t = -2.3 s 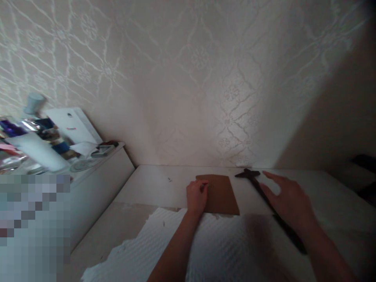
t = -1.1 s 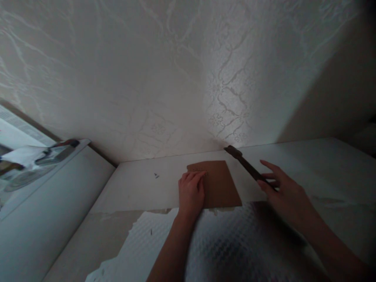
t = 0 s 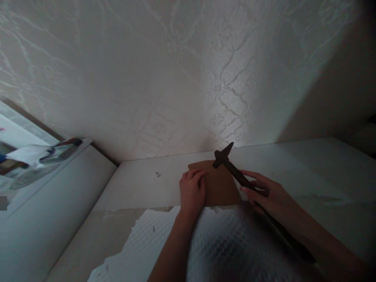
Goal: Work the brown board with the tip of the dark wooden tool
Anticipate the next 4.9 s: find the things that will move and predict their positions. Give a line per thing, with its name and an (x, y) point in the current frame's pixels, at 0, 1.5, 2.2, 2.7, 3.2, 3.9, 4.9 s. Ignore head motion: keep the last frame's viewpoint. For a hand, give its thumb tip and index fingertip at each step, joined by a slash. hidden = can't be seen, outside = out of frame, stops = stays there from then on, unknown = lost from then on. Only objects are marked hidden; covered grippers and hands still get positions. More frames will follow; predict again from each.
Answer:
dark wooden hammer-like tool: (249, 186) (243, 194) (243, 194) (243, 192) (242, 191) stops
right hand: (243, 186)/(238, 172) (238, 195)/(226, 178) (237, 195)/(227, 177) (236, 193)/(228, 176) stops

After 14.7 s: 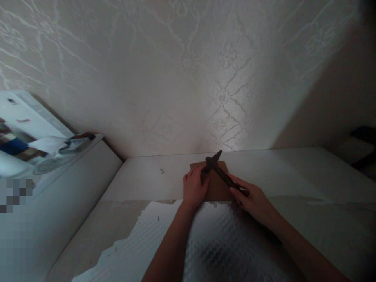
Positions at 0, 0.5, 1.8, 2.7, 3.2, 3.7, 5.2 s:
dark wooden hammer-like tool: (238, 187) (239, 187) (263, 182) (269, 187) stops
left hand: (205, 180)/(205, 167) (205, 180)/(206, 168) (205, 180)/(205, 168) (201, 173)/(198, 166) (188, 188)/(184, 179) (176, 210)/(174, 200) (166, 175)/(165, 166)
right hand: (231, 188)/(226, 174) (231, 188)/(226, 174) (255, 179)/(255, 166) (301, 196)/(284, 173) unknown

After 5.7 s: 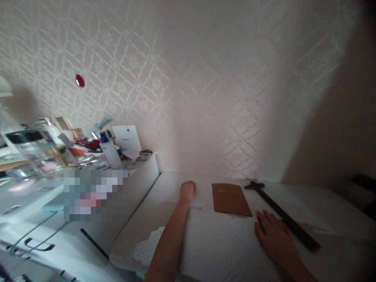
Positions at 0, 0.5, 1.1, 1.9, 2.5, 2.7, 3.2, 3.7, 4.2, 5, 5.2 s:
dark wooden hammer-like tool: (279, 211) (279, 211) (279, 211) (279, 211) (279, 211) (279, 211) (279, 211) (279, 211) (279, 207) (266, 198) (261, 200)
left hand: (194, 186)/(196, 188) (191, 187)/(191, 182) (191, 184)/(192, 185) (223, 184)/(225, 182) (225, 187)/(226, 186) (224, 187)/(226, 185) (224, 190)/(226, 189) (225, 193)/(228, 190) (226, 193)/(229, 190) (231, 195)/(222, 183) (233, 197)/(224, 180)
right hand: (260, 226)/(258, 215) (260, 225)/(258, 214) (259, 225)/(258, 214) (258, 225)/(256, 213) (240, 208)/(236, 198) (238, 207)/(235, 198) (238, 207)/(235, 197) (241, 205)/(239, 197) (268, 202)/(271, 194) (266, 197)/(259, 189) (261, 198)/(252, 190)

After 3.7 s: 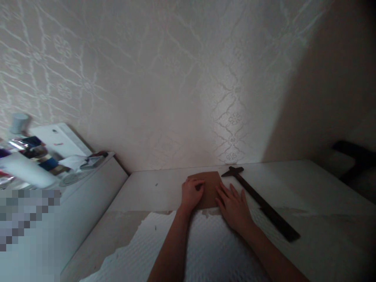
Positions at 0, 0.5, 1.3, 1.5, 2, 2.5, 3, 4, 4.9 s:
dark wooden hammer-like tool: (257, 198) (257, 196) (242, 189) (237, 193) (237, 194) (236, 195) (235, 195) (232, 197) (232, 196)
left hand: (201, 187)/(205, 182) (202, 187)/(205, 183) (208, 188)/(197, 176) (209, 190)/(199, 172) (210, 191)/(201, 174) (211, 190)/(201, 175) (210, 191)/(202, 175) (210, 190)/(202, 175) (211, 191)/(206, 181)
right hand: (218, 199)/(216, 189) (246, 190)/(250, 180) (243, 187)/(237, 177) (237, 189)/(229, 179) (230, 193)/(224, 181) stops

